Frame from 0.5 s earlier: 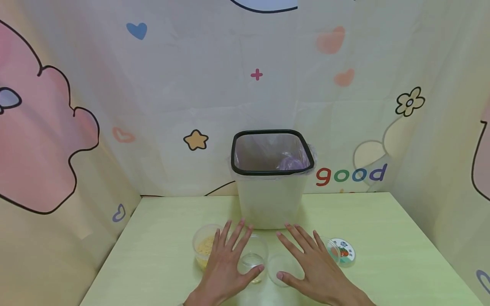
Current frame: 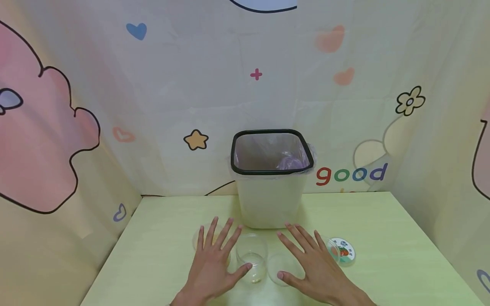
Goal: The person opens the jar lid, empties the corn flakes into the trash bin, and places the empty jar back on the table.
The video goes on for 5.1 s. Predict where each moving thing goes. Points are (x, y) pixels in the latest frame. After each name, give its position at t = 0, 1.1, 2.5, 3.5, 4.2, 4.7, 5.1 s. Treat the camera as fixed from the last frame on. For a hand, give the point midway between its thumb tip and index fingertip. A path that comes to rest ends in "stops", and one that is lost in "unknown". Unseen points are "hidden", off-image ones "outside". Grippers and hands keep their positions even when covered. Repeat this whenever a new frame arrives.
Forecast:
clear plastic jar of corn flakes: (209, 249) (209, 249) (212, 250) (214, 239) (224, 226) (237, 221) (249, 219)
translucent round plastic lid: (208, 240) (208, 240) (211, 240) (214, 230) (228, 218) (241, 214) (256, 213)
left hand: (248, 239) (214, 235) (215, 241) (218, 230) (230, 219) (242, 215) (254, 213)

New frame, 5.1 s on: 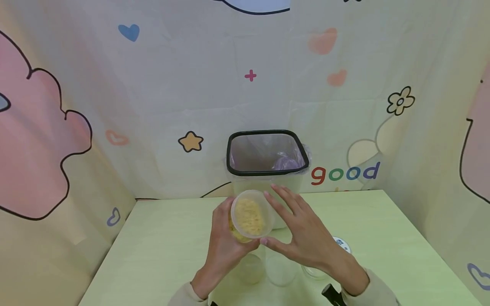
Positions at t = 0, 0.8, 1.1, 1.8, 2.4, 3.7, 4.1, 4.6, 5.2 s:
clear plastic jar of corn flakes: (247, 220) (256, 221) (260, 221) (254, 218) stops
translucent round plastic lid: (253, 214) (269, 217) (273, 217) (278, 216) (278, 219) stops
left hand: (250, 214) (263, 213) (269, 215) stops
right hand: (264, 213) (264, 207) (265, 206) (267, 206) (266, 210) (267, 222) (266, 223) (267, 209) (267, 212)

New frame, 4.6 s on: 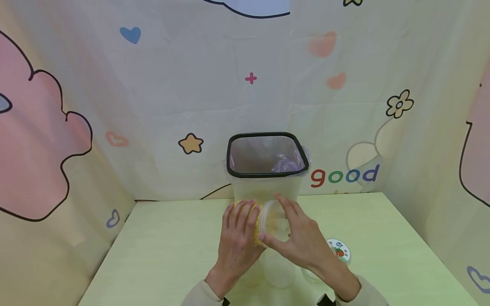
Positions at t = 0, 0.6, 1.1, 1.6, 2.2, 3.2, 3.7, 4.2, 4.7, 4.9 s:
clear plastic jar of corn flakes: (253, 223) (253, 223) (254, 224) (254, 224) (256, 228) (261, 224) (262, 224) (264, 226) stops
left hand: (265, 218) (266, 218) (266, 219) (268, 220) (269, 224) (269, 216) (270, 218) (273, 220) stops
right hand: (267, 211) (267, 214) (266, 218) (267, 223) (265, 229) (262, 208) (263, 210) (264, 212) (265, 216) (264, 219)

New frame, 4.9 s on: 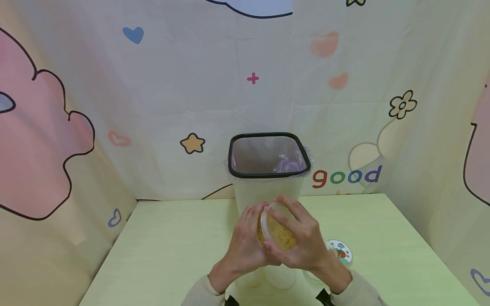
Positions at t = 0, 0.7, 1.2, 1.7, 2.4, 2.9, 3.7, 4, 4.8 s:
left hand: (275, 224) (276, 224) (270, 215) (268, 217) (270, 219) (273, 224) (271, 224) stops
right hand: (266, 219) (269, 219) (266, 206) (266, 211) (268, 219) (270, 227) (269, 229) (269, 212) (266, 221)

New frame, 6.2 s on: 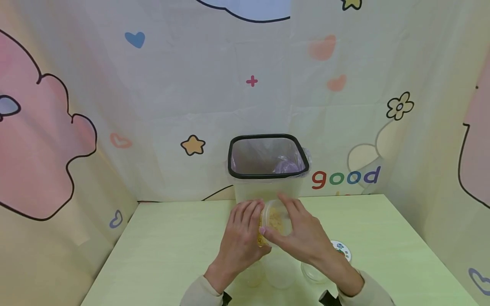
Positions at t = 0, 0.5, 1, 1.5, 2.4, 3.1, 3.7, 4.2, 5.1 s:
right hand: (270, 207) (265, 220) (268, 228) (271, 207) (266, 223) (266, 215) (271, 208) (267, 218) (270, 209)

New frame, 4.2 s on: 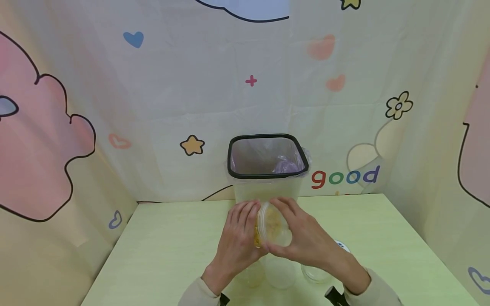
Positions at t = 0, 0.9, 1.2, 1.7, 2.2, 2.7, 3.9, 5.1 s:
clear plastic jar of corn flakes: (256, 225) (255, 225) (256, 225) (255, 225) (253, 225) (250, 222) (211, 221) (183, 222)
translucent round plastic lid: (275, 225) (275, 223) (275, 223) (274, 223) (275, 227) (279, 229) (260, 242) (221, 262)
left hand: (266, 221) (265, 221) (265, 221) (263, 219) (260, 220) (251, 217) (213, 216) (188, 217)
right hand: (267, 218) (270, 209) (270, 208) (266, 215) (265, 223) (269, 222) (249, 239) (214, 258)

